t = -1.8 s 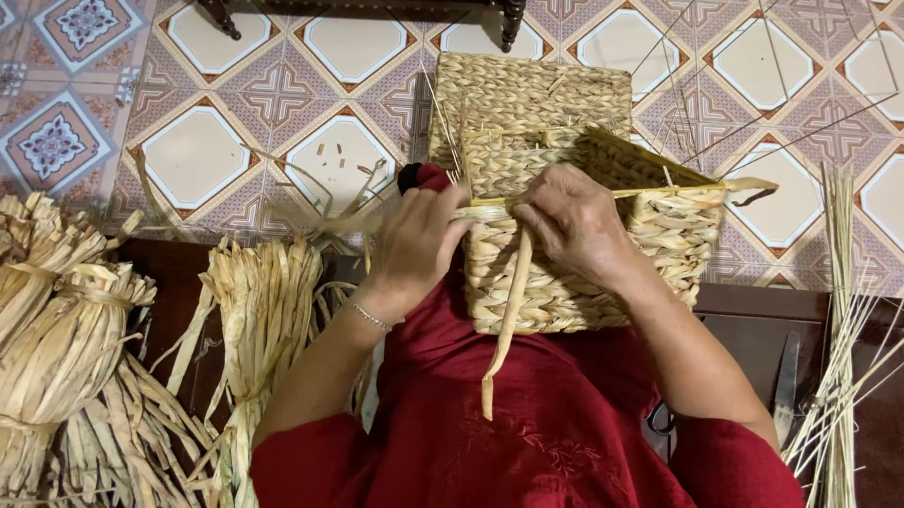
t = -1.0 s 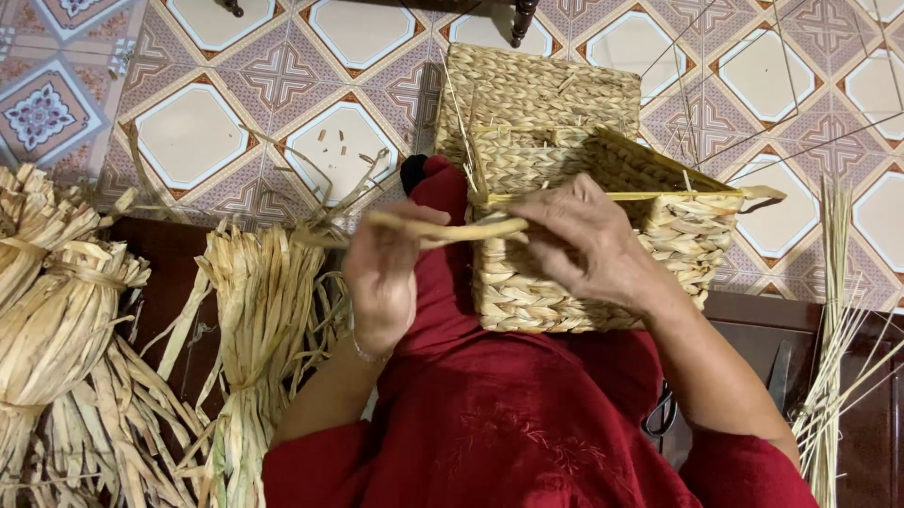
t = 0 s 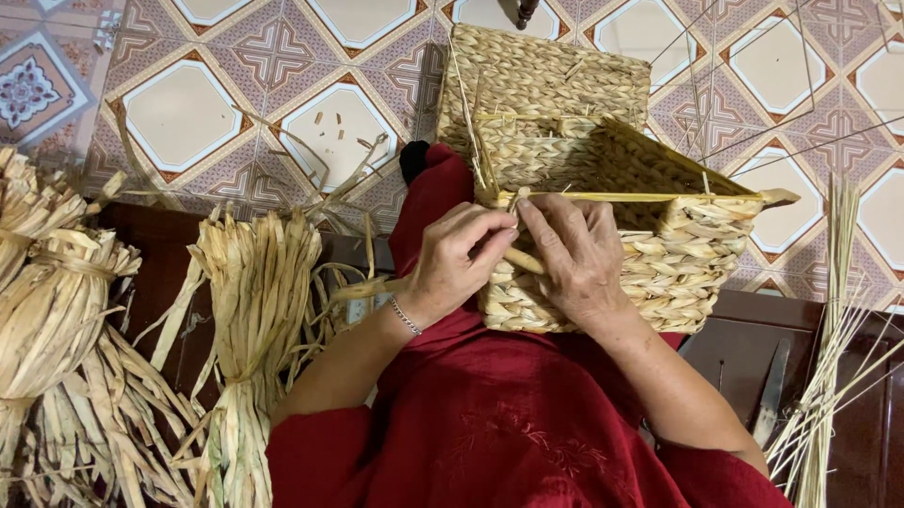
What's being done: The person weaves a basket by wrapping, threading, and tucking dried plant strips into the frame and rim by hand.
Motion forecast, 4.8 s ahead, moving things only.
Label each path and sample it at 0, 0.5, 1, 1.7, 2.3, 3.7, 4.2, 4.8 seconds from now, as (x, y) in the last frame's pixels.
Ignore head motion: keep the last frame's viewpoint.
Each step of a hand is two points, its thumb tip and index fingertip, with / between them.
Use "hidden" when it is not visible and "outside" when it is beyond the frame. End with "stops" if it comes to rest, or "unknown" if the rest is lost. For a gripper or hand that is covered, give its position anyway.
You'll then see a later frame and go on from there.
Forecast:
woven rectangular basket: (610, 233) (603, 223) (607, 220) (609, 227) (607, 228) (604, 212) stops
short dried plant strip: (523, 260) (504, 243) (532, 218) (509, 197) (509, 185) (626, 244) stops
long dried plant strip: (364, 288) (419, 285) (419, 278) (422, 280) (414, 277) (663, 381) (657, 385) (645, 384)
left hand: (513, 234)/(511, 221) (518, 196)/(519, 194) (512, 173)/(500, 161) (516, 191)/(511, 194) (514, 184)/(512, 184) (588, 226)/(598, 238) (579, 244)/(587, 246) (600, 226)/(592, 226)
right hand: (506, 255)/(525, 199) (503, 254)/(516, 198) (547, 230)/(557, 211) (554, 220)/(555, 189) (579, 198)/(585, 200) (731, 160)/(738, 207) stops

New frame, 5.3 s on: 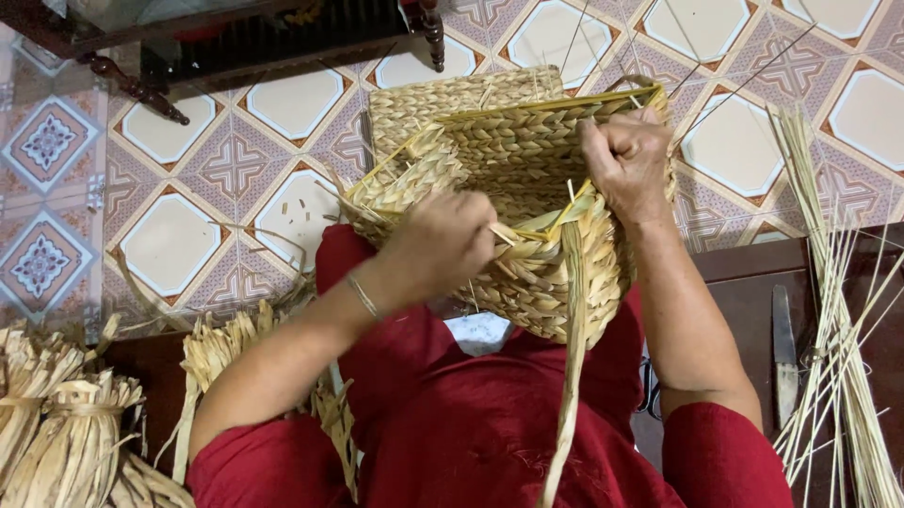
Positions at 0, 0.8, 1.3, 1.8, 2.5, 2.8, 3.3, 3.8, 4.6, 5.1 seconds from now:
woven rectangular basket: (508, 212) (505, 212) (492, 215) (481, 189) (457, 223) (462, 223) (468, 212) (466, 214) (459, 217) (458, 219)
short dried plant strip: (503, 233) (522, 261) (522, 278) (647, 220) hidden hidden hidden (577, 221) (574, 224) (569, 207)
long dried plant strip: (573, 360) (574, 360) (617, 353) (762, 292) (661, 226) (647, 206) (592, 188) (565, 172) (551, 198) (554, 190)
left hand: (485, 225)/(479, 233) (499, 301)/(491, 305) (337, 240)/(333, 224) (319, 202)/(324, 192) (350, 218)/(311, 211) (520, 214)/(517, 182) (572, 227)/(588, 208) (574, 176)/(579, 172) (539, 215)/(537, 207) (557, 202)/(562, 191)
right hand: (592, 126)/(610, 168) (586, 120)/(600, 165) (602, 108)/(623, 147) (657, 60)/(657, 100) (596, 180)/(593, 172) (605, 187)/(603, 169) (597, 180)/(591, 163) (585, 178)/(587, 171) (568, 175)/(576, 166) (562, 188)/(560, 169)

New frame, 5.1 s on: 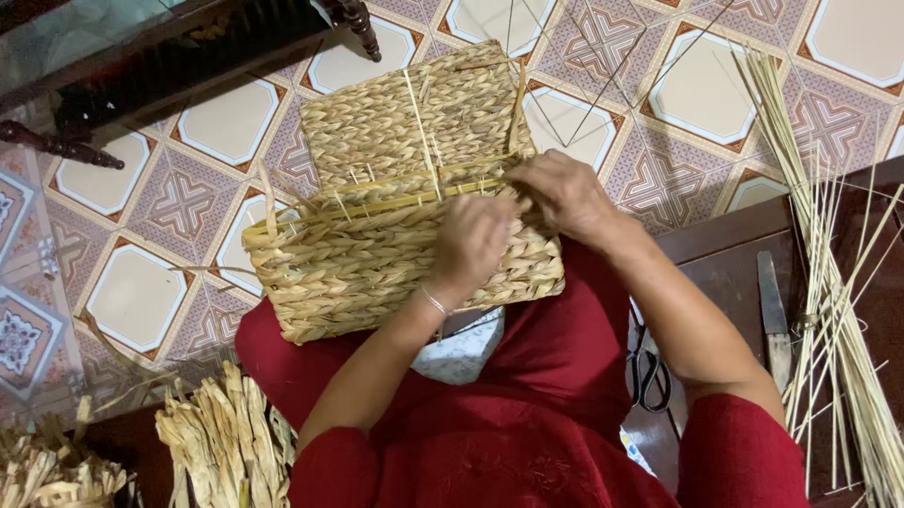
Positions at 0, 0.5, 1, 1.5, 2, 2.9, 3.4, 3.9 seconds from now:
woven rectangular basket: (404, 247) (401, 244) (402, 247) (401, 247) (409, 259) (440, 211) (450, 205) (463, 192)
short dried plant strip: (525, 214) (504, 163) (492, 229) (475, 250) (492, 254) (550, 227) (561, 220) (580, 214)
long dried plant strip: (506, 198) (496, 198) (486, 199) (477, 200) (499, 193) (534, 183) (552, 175) (574, 163)
left hand: (510, 212)/(514, 198) (504, 177)/(503, 181) (493, 195)/(486, 187) (466, 217)/(449, 223) (281, 278)/(271, 266) (281, 290)/(254, 281) (238, 396)/(220, 400) (203, 356)/(195, 346)
right hand: (517, 190)/(509, 172) (519, 177)/(518, 169) (513, 180)/(507, 181) (496, 177)/(503, 173) (506, 186)/(511, 180) (569, 170)/(575, 172) (588, 163)/(588, 163) (608, 154)/(611, 154)

